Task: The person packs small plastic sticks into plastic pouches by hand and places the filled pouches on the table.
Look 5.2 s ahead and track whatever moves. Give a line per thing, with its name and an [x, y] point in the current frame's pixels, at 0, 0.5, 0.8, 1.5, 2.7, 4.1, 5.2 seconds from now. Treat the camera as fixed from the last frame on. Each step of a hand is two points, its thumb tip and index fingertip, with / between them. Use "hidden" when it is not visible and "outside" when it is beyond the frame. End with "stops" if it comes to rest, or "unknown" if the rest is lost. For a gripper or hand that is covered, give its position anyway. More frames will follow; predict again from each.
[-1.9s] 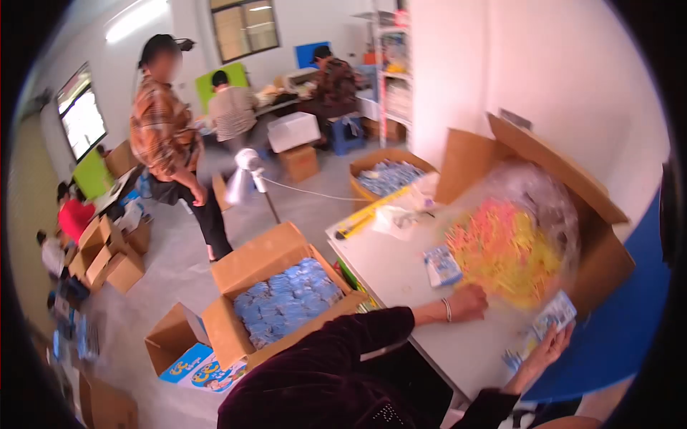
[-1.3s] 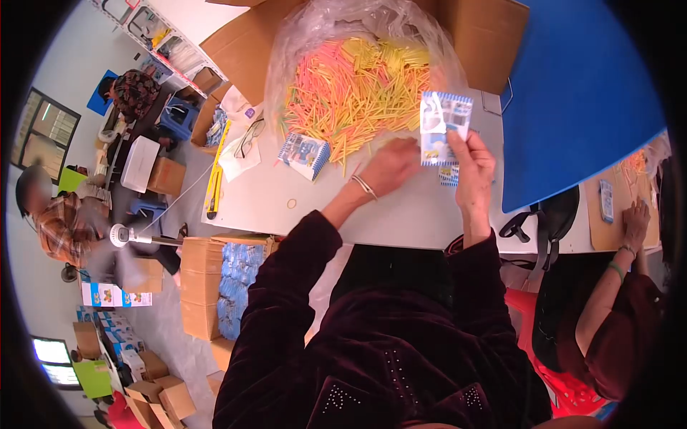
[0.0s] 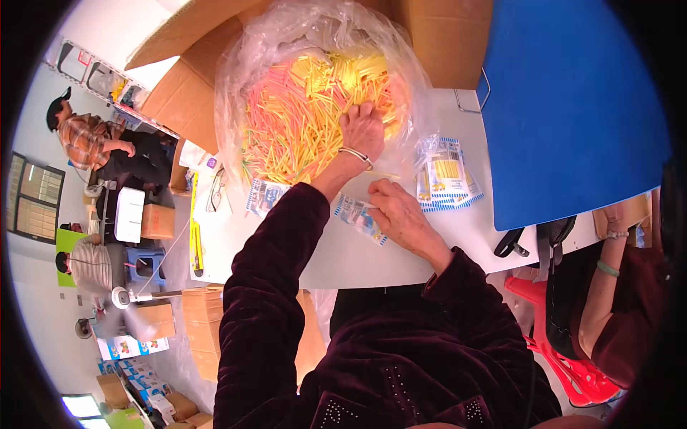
blue and white plastic pouch: [362, 218] [385, 148] [356, 104] [361, 119] [347, 167] [354, 152] [349, 158]
bunch of yellow plastic sticks: hidden [334, 123] [348, 166] [329, 148] [298, 112] [348, 150] [345, 168]
left hand: [379, 128]/[376, 115] [339, 111]/[344, 119] [358, 144]/[363, 153] [336, 130]/[347, 133] [294, 98]/[322, 113] [337, 128]/[349, 119] [334, 136]/[338, 124]
right hand: [375, 212]/[375, 205] [393, 157]/[385, 150] [363, 106]/[356, 102] [364, 122]/[359, 118] [353, 172]/[349, 174] [359, 156]/[353, 151] [353, 166]/[346, 161]

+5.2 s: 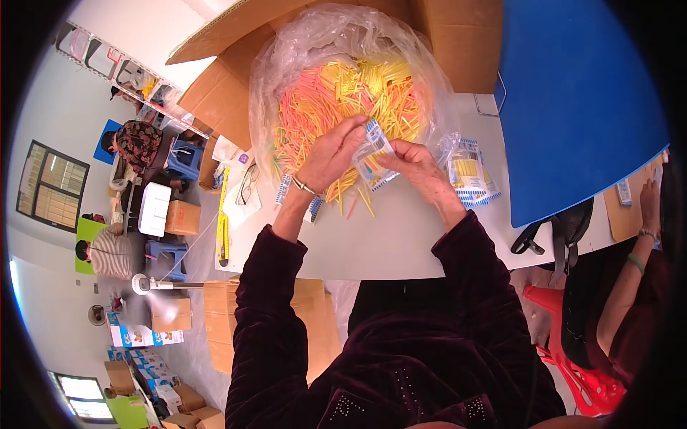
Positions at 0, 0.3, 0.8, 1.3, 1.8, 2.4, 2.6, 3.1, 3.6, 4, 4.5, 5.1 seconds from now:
blue and white plastic pouch: [376, 156] [370, 159] [370, 157] [461, 143] [466, 162] stops
blue and white plastic pouch: hidden hidden hidden hidden [306, 198] [299, 189] [339, 174] [363, 171] [372, 169] [372, 173] [384, 161] [389, 157]
bunch of yellow plastic sticks: [372, 164] [371, 165] [370, 165] [462, 154] [467, 166] stops
left hand: [362, 134]/[366, 123] [367, 144]/[368, 130] [369, 147]/[366, 132] [363, 148]/[362, 126] [304, 182]/[297, 167] [285, 178]/[279, 173] [321, 169]/[319, 161] [351, 166]/[352, 159] [359, 152]/[356, 151] [358, 153]/[356, 153] [346, 180]/[340, 163] [342, 155]/[339, 149]
right hand: [379, 161]/[373, 157] [380, 165]/[372, 161] [377, 166]/[370, 163] [468, 155]/[464, 152] [464, 161]/[480, 139] [373, 185]/[380, 165] [355, 176]/[362, 157] [370, 175]/[371, 170] [379, 166]/[385, 164] [380, 169]/[382, 170] [392, 158]/[389, 163] [393, 158]/[391, 160]

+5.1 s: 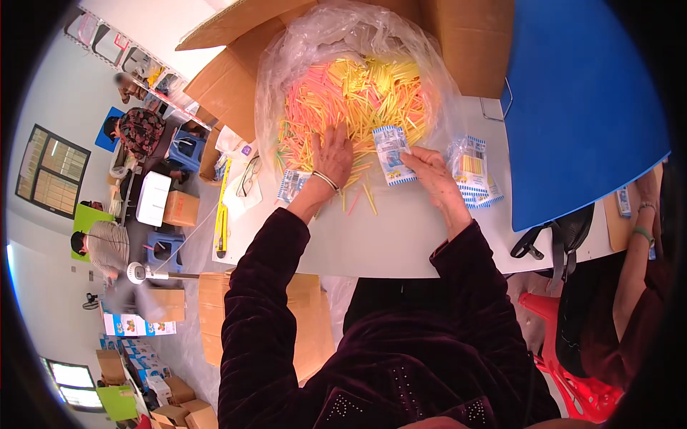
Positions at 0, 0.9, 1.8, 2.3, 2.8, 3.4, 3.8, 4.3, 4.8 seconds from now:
blue and white plastic pouch: [394, 156] [390, 110] [375, 123] [372, 148] [367, 162] [370, 157] [369, 150] stops
bunch of pink and yellow plastic sticks: hidden [382, 157] [387, 173] [310, 99] [335, 106] [339, 115] [367, 153] [368, 155] [370, 158]
left hand: [346, 151]/[345, 145] [382, 165]/[384, 177] [399, 167]/[400, 174] [318, 89]/[339, 94] [348, 105]/[369, 114] [351, 119]/[369, 124] [349, 115]/[359, 113] [335, 115]/[337, 108] [367, 139]/[372, 116]
right hand: [399, 156]/[396, 158] [396, 117]/[387, 113] [385, 124]/[377, 123] [382, 146]/[375, 145] [377, 160]/[370, 162] [378, 158]/[371, 156] [380, 151]/[371, 150] [381, 153]/[373, 152] [380, 157]/[372, 153]

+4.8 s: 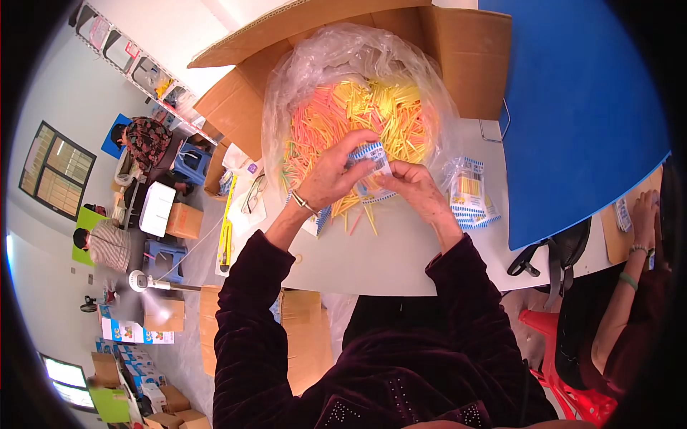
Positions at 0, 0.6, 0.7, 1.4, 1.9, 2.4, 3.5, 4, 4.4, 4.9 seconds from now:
blue and white plastic pouch: [372, 173] [379, 168] [377, 167] [377, 171] [382, 181] [481, 171] [468, 184] stops
blue and white plastic pouch: hidden hidden hidden hidden hidden hidden [309, 203] [361, 192] [366, 201] [367, 192]
bunch of pink and yellow plastic sticks: [371, 180] [378, 179] [378, 178] [379, 180] [384, 190] [478, 177] [469, 185] stops
left hand: [369, 163]/[374, 140] [371, 168]/[370, 142] [372, 172]/[371, 147] [378, 176]/[378, 152] [393, 176]/[389, 154] [372, 166]/[372, 150] [301, 190]/[298, 186] [348, 176]/[345, 163] [357, 184]/[356, 179] [343, 159]/[345, 150]
right hand: [381, 180]/[374, 176] [385, 175]/[375, 171] [386, 174]/[377, 169] [388, 182]/[382, 176] [394, 192]/[393, 194] [483, 180]/[485, 180] [379, 196]/[385, 183] [375, 192]/[375, 191] [371, 197]/[373, 196] [378, 191]/[382, 195]

